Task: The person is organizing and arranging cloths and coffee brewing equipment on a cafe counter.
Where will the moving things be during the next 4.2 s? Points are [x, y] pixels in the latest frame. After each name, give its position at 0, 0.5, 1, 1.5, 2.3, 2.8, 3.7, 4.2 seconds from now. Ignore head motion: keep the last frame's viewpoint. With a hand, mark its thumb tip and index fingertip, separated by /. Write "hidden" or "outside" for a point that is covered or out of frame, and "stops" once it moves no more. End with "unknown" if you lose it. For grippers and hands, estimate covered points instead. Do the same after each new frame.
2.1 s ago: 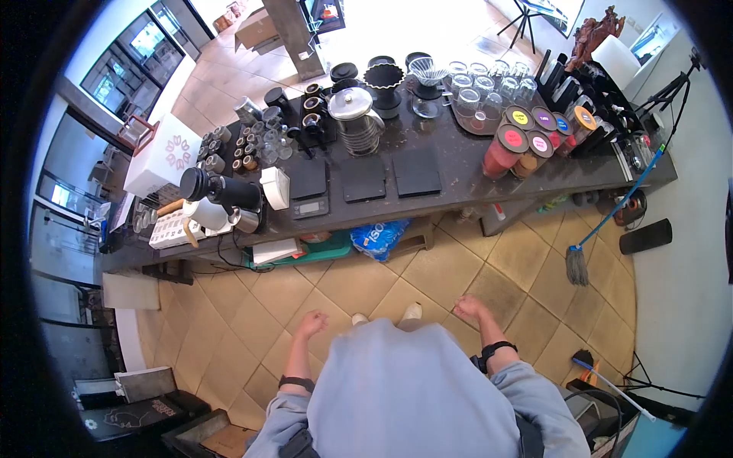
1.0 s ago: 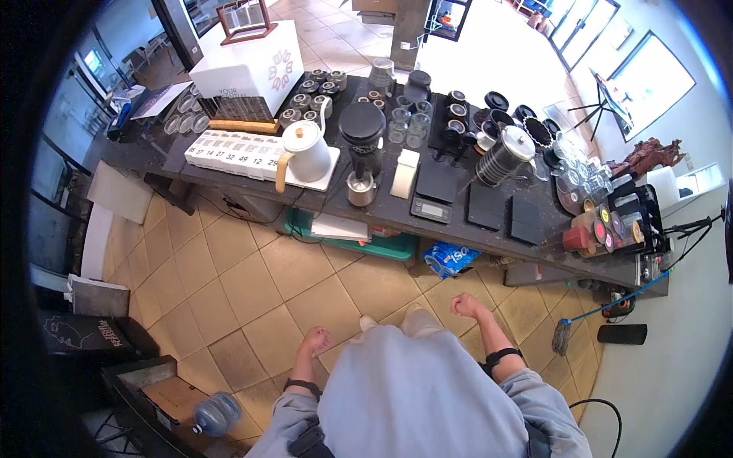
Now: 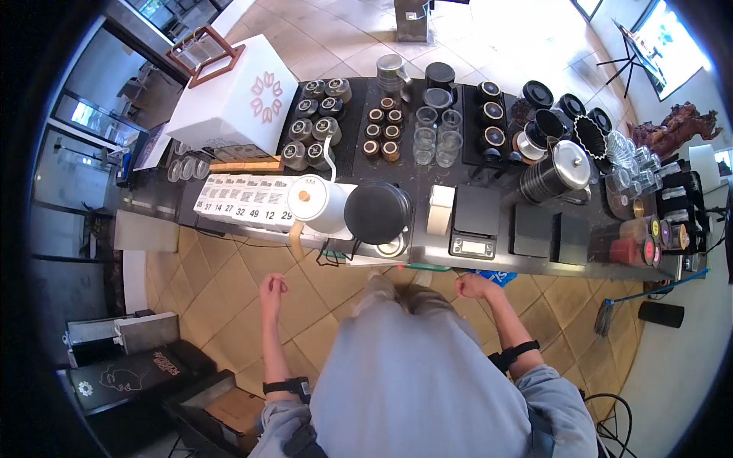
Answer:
small white box: [440, 210] [440, 210] [441, 203] [441, 202] [495, 260] [551, 315] [596, 255] [606, 200]
left hand: [279, 276]/[284, 279] [254, 198]/[260, 207] [258, 189]/[263, 196] [264, 188]/[268, 196] [372, 320]/[384, 288] [542, 332]/[542, 290] [596, 257]/[586, 237] [599, 225]/[595, 211]
right hand: [461, 293]/[460, 295] [458, 279]/[458, 280] [423, 214]/[458, 196] [427, 216]/[453, 205] [485, 273]/[515, 259] [545, 329]/[563, 313] [597, 260]/[607, 253] [604, 207]/[615, 199]

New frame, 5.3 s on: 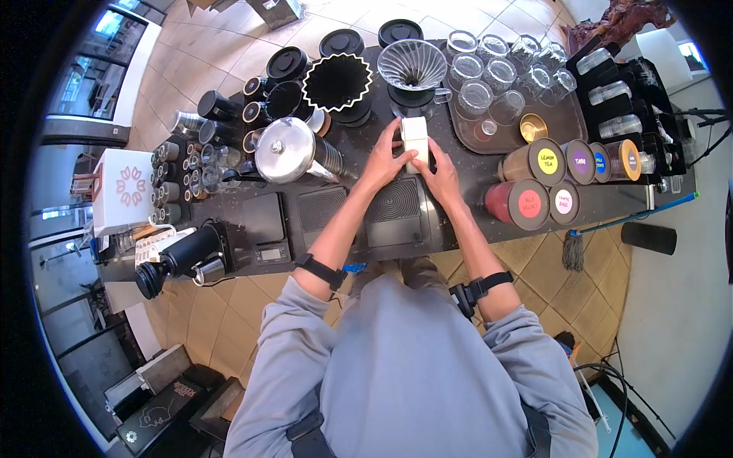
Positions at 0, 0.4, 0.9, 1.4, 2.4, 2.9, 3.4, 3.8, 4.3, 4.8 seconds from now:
gray digital scale with display: [266, 227] [266, 227] [266, 227] [266, 227] [266, 227] [266, 227] [266, 227] [263, 229] [253, 235] [248, 239]
left hand: [418, 153]/[396, 118] [414, 151]/[393, 119] [412, 152]/[392, 117] [410, 152]/[385, 118] [321, 254]/[325, 253] [278, 279]/[284, 278] [255, 254]/[241, 245] [253, 244]/[250, 235] [244, 252]/[239, 241] [242, 258]/[233, 246]
right hand: [414, 161]/[430, 138] [412, 163]/[426, 138] [413, 160]/[424, 141] [413, 160]/[424, 142] [415, 164]/[426, 145] [415, 171]/[424, 148] [323, 244]/[316, 222] [261, 244]/[281, 207] [259, 244]/[270, 215] [255, 249]/[268, 221]

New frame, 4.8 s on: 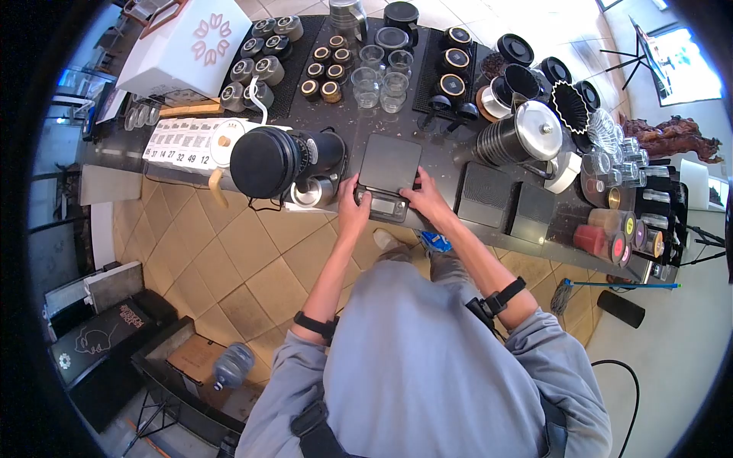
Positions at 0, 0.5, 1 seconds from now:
left hand: [367, 194]/[357, 175] [419, 215]/[419, 189] [462, 206]/[458, 184]
right hand: [402, 191]/[417, 168] [482, 197]/[499, 177] [488, 204]/[511, 182]

